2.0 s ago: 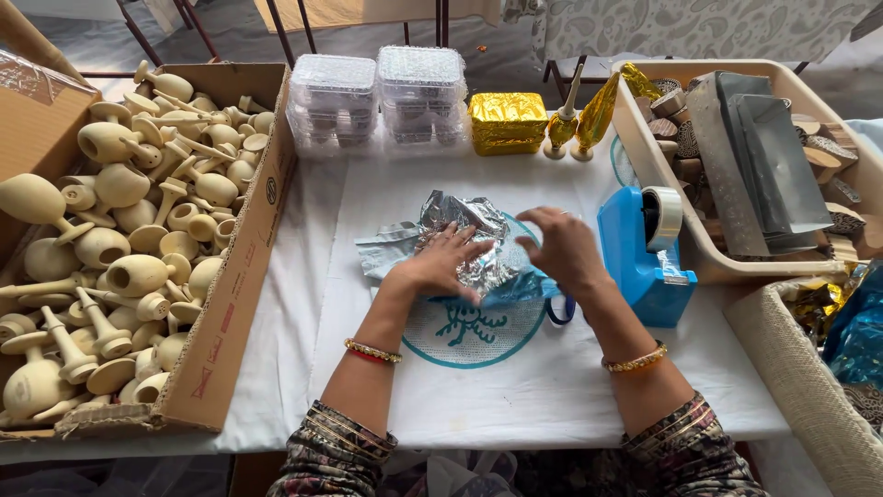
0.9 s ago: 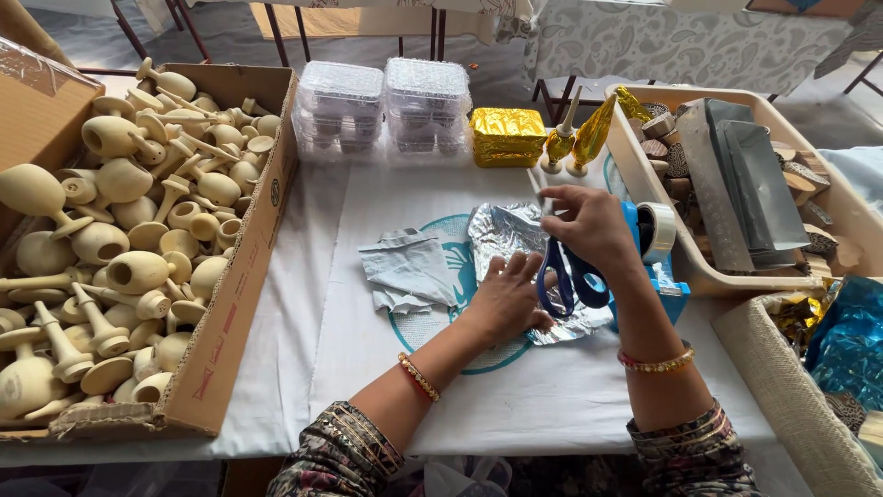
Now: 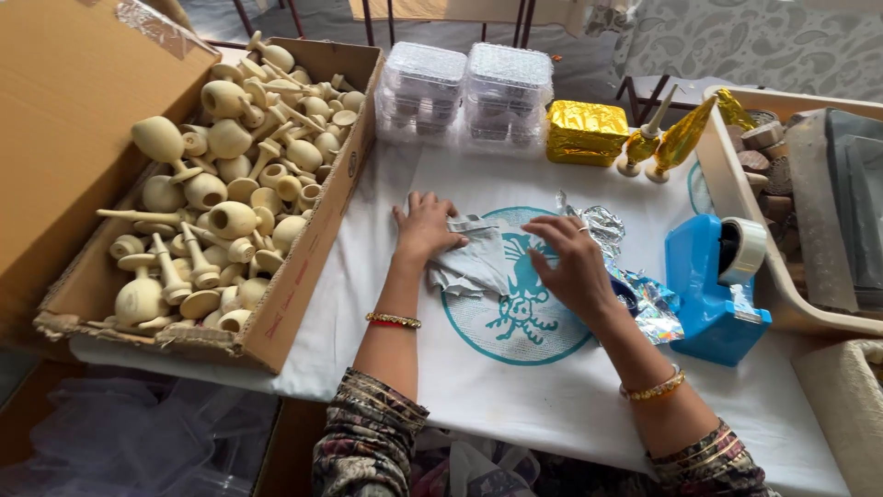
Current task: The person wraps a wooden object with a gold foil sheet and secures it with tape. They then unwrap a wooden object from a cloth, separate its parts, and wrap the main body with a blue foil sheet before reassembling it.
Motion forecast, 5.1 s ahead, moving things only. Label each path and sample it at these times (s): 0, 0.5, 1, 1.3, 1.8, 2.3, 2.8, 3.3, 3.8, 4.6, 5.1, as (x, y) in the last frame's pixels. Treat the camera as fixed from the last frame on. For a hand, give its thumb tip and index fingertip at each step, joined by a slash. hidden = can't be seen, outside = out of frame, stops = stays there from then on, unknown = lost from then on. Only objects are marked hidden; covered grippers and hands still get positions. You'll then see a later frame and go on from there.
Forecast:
light grey cloth: (469, 257) (487, 263) (483, 272) (507, 247) (567, 217) (557, 222) (560, 226) (559, 229) (542, 232) (550, 222) (564, 210)
hollow wooden goblet-shaped body: (235, 221) (235, 221) (236, 191) (411, 164) (552, 230) (542, 241) (553, 240) (555, 241) (537, 244) (555, 236) (553, 230)
left hand: (462, 241)/(454, 198) (444, 231)/(444, 198) (260, 212)/(238, 188) (401, 148)/(399, 139) (539, 206)/(550, 186) (528, 195)/(531, 203) (538, 203)/(541, 212) (530, 205)/(540, 200) (517, 217)/(536, 220) (521, 213)/(539, 220) (542, 205)/(553, 203)
right hand: (531, 247)/(529, 228) (495, 273)/(497, 259) (490, 288)/(490, 274) (516, 252)/(514, 244) (541, 238)/(550, 213) (541, 248)/(538, 225) (537, 252)/(540, 225) (538, 245)/(542, 225) (529, 261)/(533, 233) (527, 252)/(545, 219) (557, 231)/(559, 209)

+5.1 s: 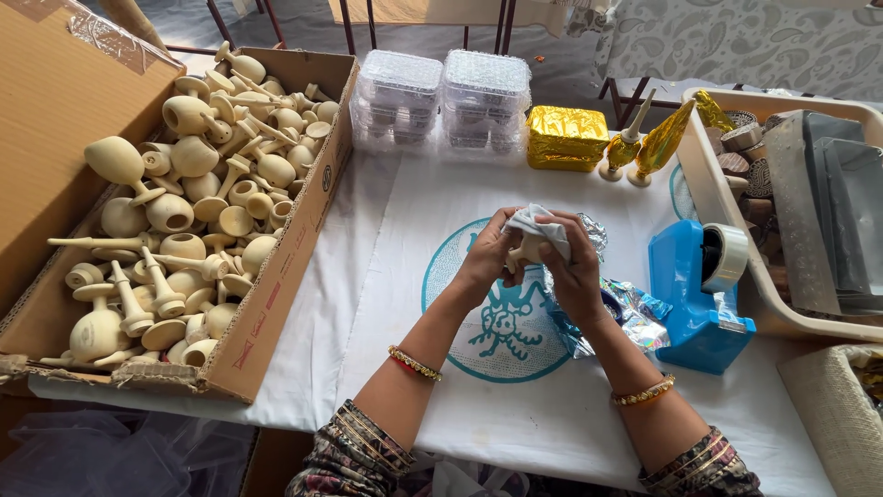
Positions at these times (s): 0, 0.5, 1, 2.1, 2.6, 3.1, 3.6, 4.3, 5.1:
light grey cloth: (538, 228) (540, 203) (531, 219) (506, 234) (522, 220) (540, 209) (492, 283) (476, 307) (478, 308)
hollow wooden goblet-shaped body: (528, 248) (528, 221) (510, 228) (494, 231) (505, 233) (463, 206) (473, 208) (499, 233) (507, 237)
left hand: (519, 221)/(531, 217) (524, 228)/(522, 191) (488, 212)/(513, 192) (488, 201)/(495, 216) (532, 255)/(509, 193) (488, 210)/(464, 189) (483, 204)/(471, 179) (516, 247)/(506, 212) (500, 225)/(479, 185)
right hand: (534, 248)/(536, 226) (555, 240)/(559, 203) (530, 246)/(526, 220) (497, 278)/(491, 238) (528, 252)/(525, 234) (550, 236)/(545, 232) (498, 290)/(496, 268) (486, 311)/(479, 295) (535, 260)/(536, 213)

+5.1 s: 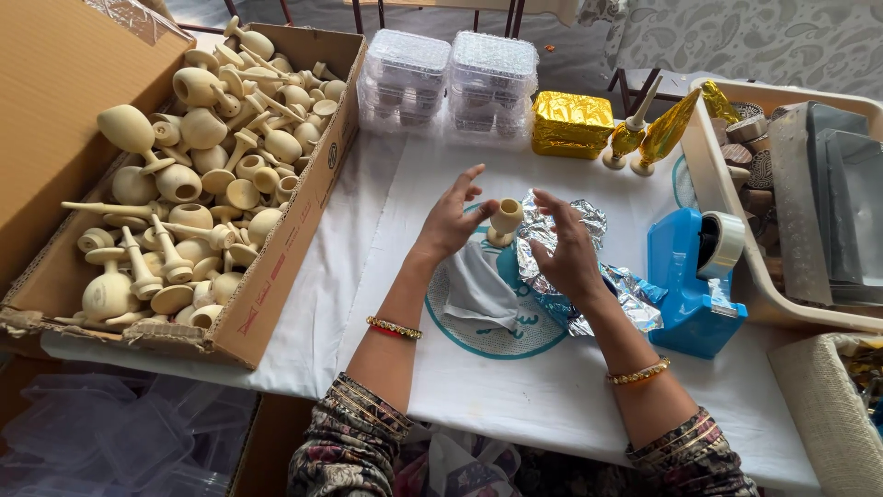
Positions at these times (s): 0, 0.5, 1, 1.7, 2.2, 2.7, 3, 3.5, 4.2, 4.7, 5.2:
light grey cloth: (476, 287) (476, 298) (444, 297) (506, 223) (572, 210) (565, 210) (550, 216) (560, 211) (533, 204) (524, 244) (503, 248)
pointed wooden spindle lid: hidden hidden hidden (399, 153) (553, 233) (553, 238) (554, 252) (553, 242) (547, 200) (519, 253) (496, 228)
left hand: (501, 206)/(481, 166) (460, 286)/(454, 241) (273, 182)/(289, 181) (400, 163)/(392, 159) (551, 234)/(547, 233) (553, 240)/(546, 236) (548, 247)/(553, 267) (536, 230)/(542, 244) (523, 228)/(530, 216) (523, 224)/(530, 211) (521, 218)/(502, 208)
right hand: (535, 241)/(537, 194) (523, 242)/(527, 205) (460, 354)/(431, 307) (502, 254)/(502, 238) (571, 216)/(565, 205) (574, 215)/(568, 213) (563, 224)/(560, 217) (587, 214)/(573, 209) (554, 221)/(543, 206) (528, 234)/(507, 240) (498, 256)/(501, 246)

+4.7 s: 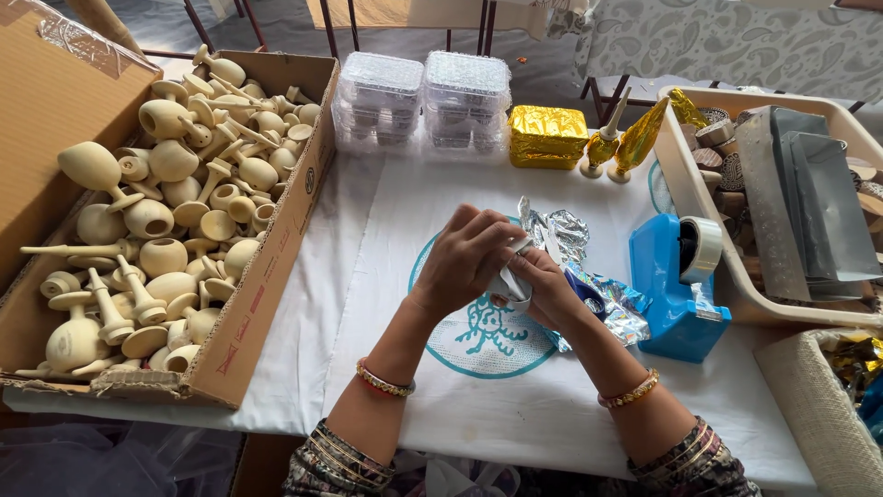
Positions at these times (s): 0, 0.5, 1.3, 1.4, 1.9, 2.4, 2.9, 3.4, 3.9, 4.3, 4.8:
blue and silver foil sheet: (577, 276) (577, 276) (577, 276) (577, 276) (577, 276) (577, 276) (577, 276) (577, 276) (577, 276) (554, 271) (555, 272)
blue-handled scissors: (577, 283) (577, 283) (577, 283) (577, 283) (577, 283) (577, 283) (577, 283) (577, 283) (567, 285) (576, 282) (598, 255)
light grey cloth: (513, 269) (494, 275) (500, 257) (508, 261) (476, 312) stops
pointed wooden spindle lid: (508, 273) (483, 249) (444, 223) (439, 220) (416, 205) (440, 219) (449, 241) stops
left hand: (510, 247)/(517, 234) (508, 240)/(488, 230) (488, 226)/(489, 231) (493, 228)/(490, 234) (398, 194)/(399, 200) (455, 227)/(451, 224) (460, 263)/(460, 243) (463, 267)/(451, 220) (429, 225)/(447, 222) (517, 299)/(547, 283) (531, 332)/(556, 311)
right hand: (515, 254)/(494, 261) (486, 277)/(489, 267) (486, 273)/(501, 262) (490, 267)/(494, 251) (456, 341)/(451, 295) (505, 248)/(507, 244) (518, 241)/(519, 240) (574, 217)/(565, 210) (537, 268)/(548, 243) (550, 270)/(559, 236) (590, 237)/(599, 219)

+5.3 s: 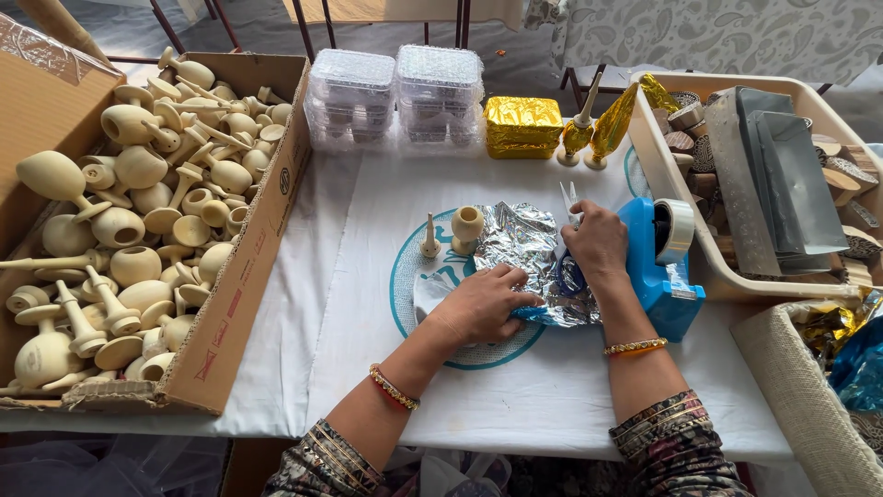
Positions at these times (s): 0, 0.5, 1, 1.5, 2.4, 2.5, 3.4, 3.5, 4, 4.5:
blue and silver foil sheet: (531, 258) (533, 258) (531, 262) (529, 269) (513, 226) (509, 226) (485, 235) (482, 232) (458, 243) (456, 241)
left hand: (522, 326)/(543, 304) (524, 325)/(543, 306) (520, 324)/(529, 310) (508, 332)/(522, 320) (498, 280)/(504, 267) (500, 263)/(498, 245) (449, 250)/(434, 220) (445, 245)/(434, 219) (435, 243)/(427, 220) (439, 215)/(424, 187)
right hand: (569, 227)/(574, 211) (569, 218)/(573, 208) (532, 247)/(530, 221) (542, 223)/(536, 204) (507, 264)/(494, 247) (508, 280)/(492, 230) (519, 230)/(520, 223) (518, 230)/(520, 220) (470, 230)/(469, 192) (474, 242)/(472, 209)

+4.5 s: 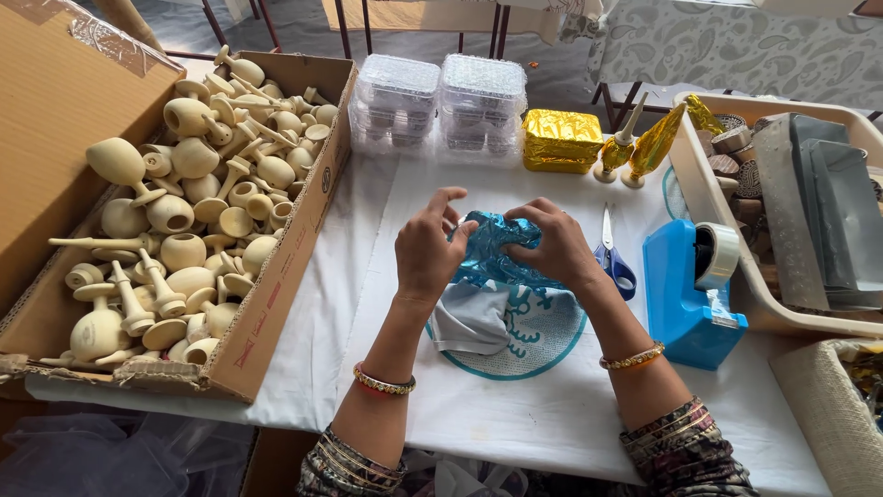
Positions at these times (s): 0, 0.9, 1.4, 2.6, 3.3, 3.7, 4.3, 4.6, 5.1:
blue and silver foil sheet: (497, 251) (547, 172) (557, 249) (569, 268) (536, 242) (530, 220) (535, 207) (532, 211) (517, 215)
hollow wooden goblet-shaped body: hidden hidden (517, 224) (521, 238) (500, 227) (527, 231) (540, 224) (534, 232) (515, 236)
left hand: (474, 225)/(462, 197) (545, 297)/(552, 286) (526, 251)/(518, 212) (537, 262)/(521, 219) (520, 246)/(496, 200) (517, 257)/(515, 219) (501, 245)/(492, 224) (529, 253)/(529, 230) (531, 252)/(511, 215)
right hand: (505, 254)/(506, 221) (579, 197)/(577, 181) (551, 232)/(535, 214) (529, 242)/(582, 209) (527, 263)/(534, 208) (523, 235)/(559, 202) (522, 235)/(563, 202) (528, 238)/(529, 224) (526, 263)/(537, 191)

